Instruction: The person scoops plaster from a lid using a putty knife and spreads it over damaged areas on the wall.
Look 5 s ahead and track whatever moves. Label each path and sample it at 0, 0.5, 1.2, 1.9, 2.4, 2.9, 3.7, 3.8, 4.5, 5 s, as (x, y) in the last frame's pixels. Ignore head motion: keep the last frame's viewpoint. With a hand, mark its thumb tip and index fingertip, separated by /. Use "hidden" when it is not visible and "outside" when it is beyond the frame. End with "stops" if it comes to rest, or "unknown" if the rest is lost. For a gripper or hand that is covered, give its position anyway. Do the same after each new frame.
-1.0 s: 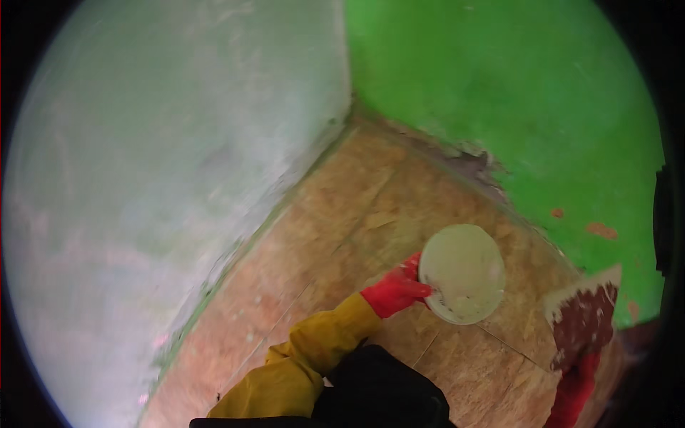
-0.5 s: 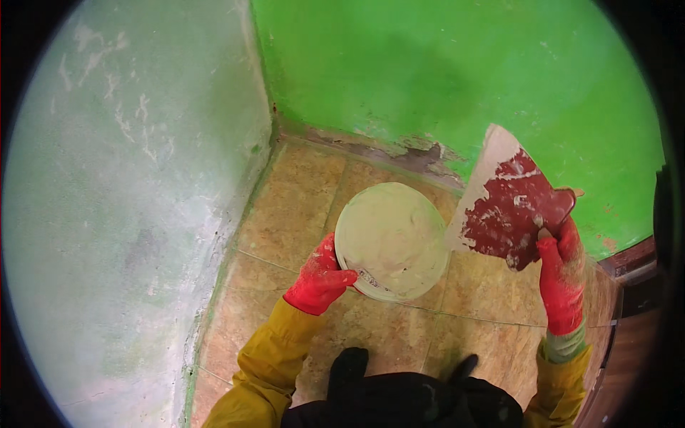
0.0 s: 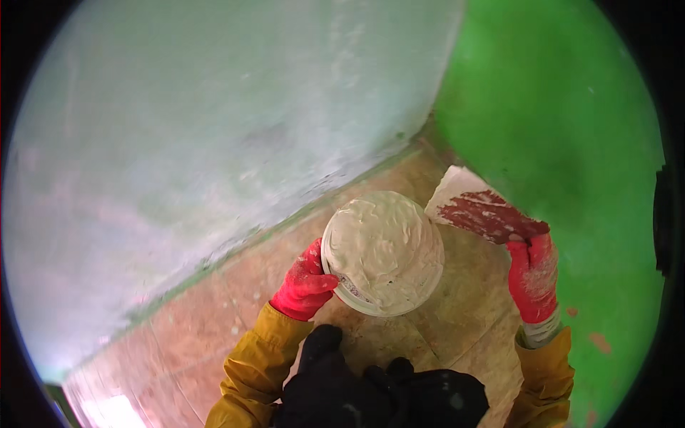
round white lid with plaster: (382, 254) (338, 374) (236, 315) (175, 240) (165, 198) (144, 208) stops
red putty knife: (482, 210) (445, 386) (310, 326) (216, 260) (173, 189) (156, 167) stops
left hand: (332, 282)/(344, 233) (279, 392)/(300, 341) (206, 333)/(224, 294) (153, 259)/(173, 228) (149, 218)/(161, 200) (134, 225)/(142, 211) stops
right hand: (515, 241)/(514, 223) (482, 405)/(485, 403) (350, 365)/(367, 326) (239, 285)/(220, 261) (177, 207)/(172, 195) (159, 170)/(162, 166) (156, 176)/(157, 172) stops

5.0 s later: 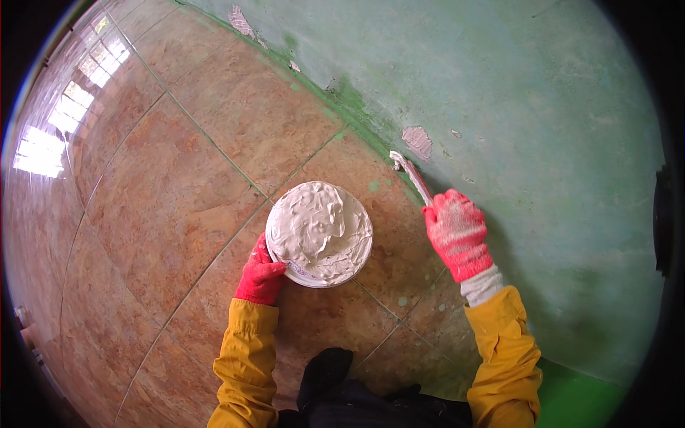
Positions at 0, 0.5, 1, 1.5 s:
round white lid with plaster: (319, 234) (332, 228) (335, 223) (333, 222)
left hand: (282, 267)/(285, 224) (297, 262)/(295, 217) (301, 256)/(299, 212) (298, 253)/(296, 212)
right hand: (428, 211)/(441, 207) (418, 215)/(429, 203) (421, 199)/(432, 194) (417, 199)/(428, 193)

